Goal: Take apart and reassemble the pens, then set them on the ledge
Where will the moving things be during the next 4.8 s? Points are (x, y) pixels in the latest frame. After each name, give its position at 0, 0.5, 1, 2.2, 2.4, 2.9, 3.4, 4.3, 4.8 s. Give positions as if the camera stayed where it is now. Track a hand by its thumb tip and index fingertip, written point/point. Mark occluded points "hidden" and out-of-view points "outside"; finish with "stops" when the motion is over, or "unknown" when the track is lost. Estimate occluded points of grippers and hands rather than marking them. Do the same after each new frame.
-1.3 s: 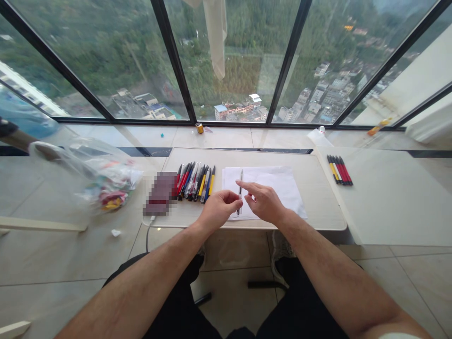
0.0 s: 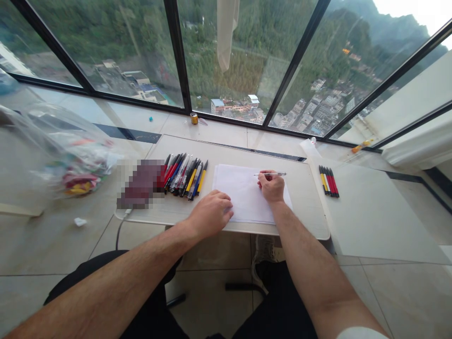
silver and black pen: (270, 174) (270, 175) (270, 175) (270, 176) (270, 176) (278, 175) (257, 179) (248, 184) (247, 186)
left hand: (233, 212)/(234, 211) (233, 211)/(234, 212) (233, 211)/(234, 213) (233, 211)/(233, 212) (233, 210)/(233, 212) (233, 211)/(232, 212) (235, 203)/(236, 201) stops
right hand: (260, 173)/(260, 174) (260, 174)/(259, 175) (260, 174)/(259, 174) (261, 173)/(260, 174) (261, 173)/(260, 174) (267, 170)/(268, 169) (261, 177)/(260, 166) (252, 180)/(252, 177) (250, 181)/(251, 180)

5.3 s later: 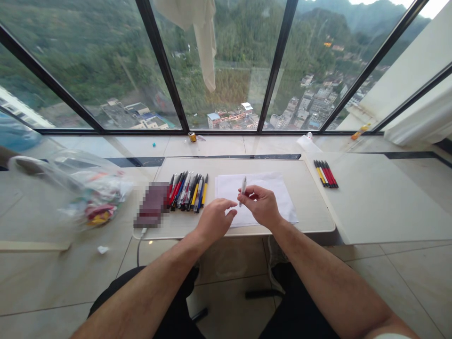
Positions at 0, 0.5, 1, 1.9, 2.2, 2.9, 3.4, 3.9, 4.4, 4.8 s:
silver and black pen: (243, 190) (246, 190) (312, 173) (342, 177) (339, 176) (334, 173) stops
black pen grip and tip section: (206, 179) (206, 179) (206, 179) (206, 179) (206, 179) (206, 179) (206, 179) (207, 179) (207, 179) (216, 172)
left hand: (236, 210)/(238, 207) (233, 217)/(236, 215) (235, 213)/(235, 213) (237, 208)/(232, 212) (238, 207)/(232, 212) (238, 207)/(232, 212) (237, 207)/(233, 212) (216, 191)/(214, 191) (209, 189)/(203, 186) (216, 186)/(212, 187)
right hand: (239, 196)/(239, 194) (241, 196)/(240, 193) (306, 175)/(307, 171) (336, 176)/(339, 175) (334, 176)/(337, 174) (331, 174)/(334, 173) (335, 174)/(338, 174) unknown

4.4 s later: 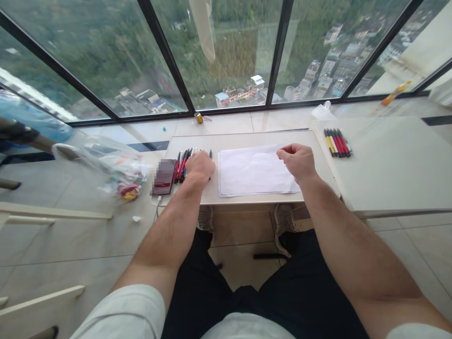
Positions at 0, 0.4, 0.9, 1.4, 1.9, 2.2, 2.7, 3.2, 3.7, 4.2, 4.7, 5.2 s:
yellow pen barrel: (213, 166) (215, 165) (256, 169) (255, 174) (248, 180) (246, 182) (246, 179) (246, 174) (246, 174) stops
black pen grip and tip section: (210, 154) (218, 147) (249, 150) (247, 156) (241, 163) stops
left hand: (213, 164)/(207, 162) (219, 160)/(215, 162) (256, 167)/(254, 170) (249, 154)/(252, 154) (242, 156)/(248, 155) (242, 155)/(247, 158) (240, 155)/(240, 159) (239, 153)/(238, 155) (239, 155)/(233, 160) (243, 155)/(236, 159) (242, 154)/(234, 159) (242, 156)/(239, 156)
right hand: (277, 152)/(279, 155) (271, 157)/(271, 159) (255, 174)/(255, 177) (254, 181)/(252, 184) (245, 177)/(242, 186) (243, 178)/(237, 186) (243, 177)/(245, 187) (246, 176)/(246, 183) (246, 176)/(247, 184) (248, 175)/(250, 183) (248, 174)/(251, 180) (248, 173)/(249, 178)

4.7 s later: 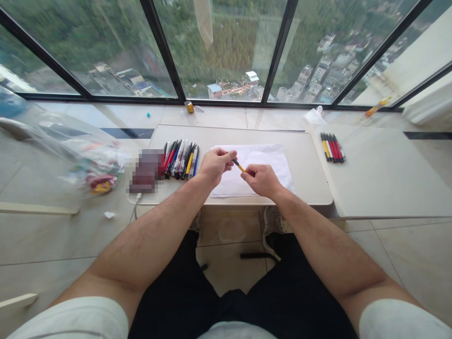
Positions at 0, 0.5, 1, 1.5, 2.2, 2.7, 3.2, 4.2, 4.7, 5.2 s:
black pen grip and tip section: (237, 163) (237, 162) (238, 162) (237, 161) (238, 159) (224, 145) (224, 164) (223, 161) stops
thin ink refill: hidden hidden hidden hidden hidden (236, 160) (248, 153) (251, 152) (252, 158) (251, 160)
left hand: (238, 151)/(230, 155) (238, 153)/(235, 153) (241, 152)/(230, 156) (240, 149)/(229, 153) (239, 151)/(233, 152) (222, 136)/(216, 142) (225, 158)/(222, 160) (252, 170)/(248, 169) (249, 177)/(249, 169) (248, 176)/(250, 169)
right hand: (243, 173)/(246, 179) (243, 172)/(244, 177) (242, 173)/(245, 174) (243, 173)/(247, 173) (242, 174)/(246, 173) (242, 175)/(240, 169) (246, 164)/(245, 168) (247, 163)/(251, 165) (251, 157)/(254, 159) (248, 161)/(252, 164)

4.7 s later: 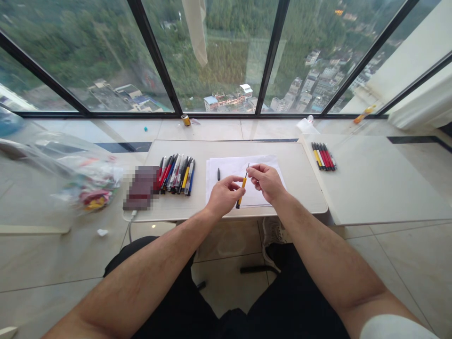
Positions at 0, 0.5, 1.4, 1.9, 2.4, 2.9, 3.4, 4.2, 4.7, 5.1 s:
yellow pen barrel: (242, 191) (240, 194) (207, 190) (206, 191) (215, 191) (227, 189) (230, 192) (228, 195) (225, 196) (220, 187)
black pen grip and tip section: (219, 174) (219, 174) (219, 174) (217, 173) (245, 168) (243, 174) stops
thin ink refill: (247, 170) (246, 173) (207, 163) (206, 165) (215, 168) (224, 168) (228, 169) (236, 173) (263, 157) (252, 175)
left hand: (245, 190)/(245, 181) (244, 189)/(246, 182) (211, 172)/(210, 171) (211, 173)/(210, 173) (220, 175)/(218, 175) (229, 176)/(227, 176) (231, 180)/(231, 179) (238, 179)/(235, 181) (236, 181)/(235, 182) (226, 171)/(226, 174)
right hand: (246, 170)/(249, 172) (244, 174)/(248, 176) (238, 175)/(241, 175) (218, 173)/(228, 175) (245, 170)/(248, 173) (243, 177)/(248, 179) (242, 179)/(247, 180) (238, 170)/(240, 173) (265, 147)/(265, 152) (248, 169)/(251, 172)

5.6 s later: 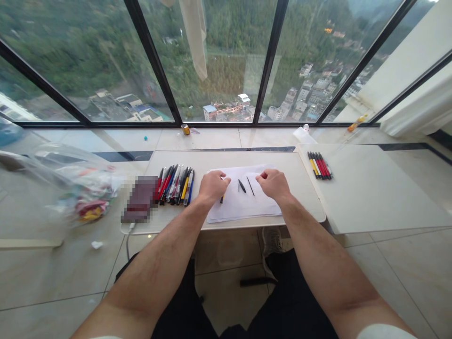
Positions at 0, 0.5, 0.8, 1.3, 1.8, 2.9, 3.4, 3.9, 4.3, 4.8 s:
yellow pen barrel: (222, 196) (228, 191) (228, 191) (228, 191) (228, 191) (228, 191) (229, 188) (229, 186) (225, 193) (226, 193)
left hand: (228, 178)/(226, 177) (208, 191)/(207, 194) (204, 187)/(203, 190) (203, 187)/(202, 190) (206, 188)/(205, 190) (217, 190)/(218, 192) (233, 191)/(226, 190) (228, 189)/(227, 190) (227, 195)/(225, 195) (228, 195)/(227, 196)
right hand: (258, 177)/(260, 181) (283, 188)/(283, 190) (285, 185)/(285, 186) (281, 181)/(282, 183) (280, 181)/(282, 181) (273, 182)/(274, 183) (258, 183)/(260, 186) (257, 183)/(259, 186) (252, 185)/(256, 187) (256, 185)/(259, 185)

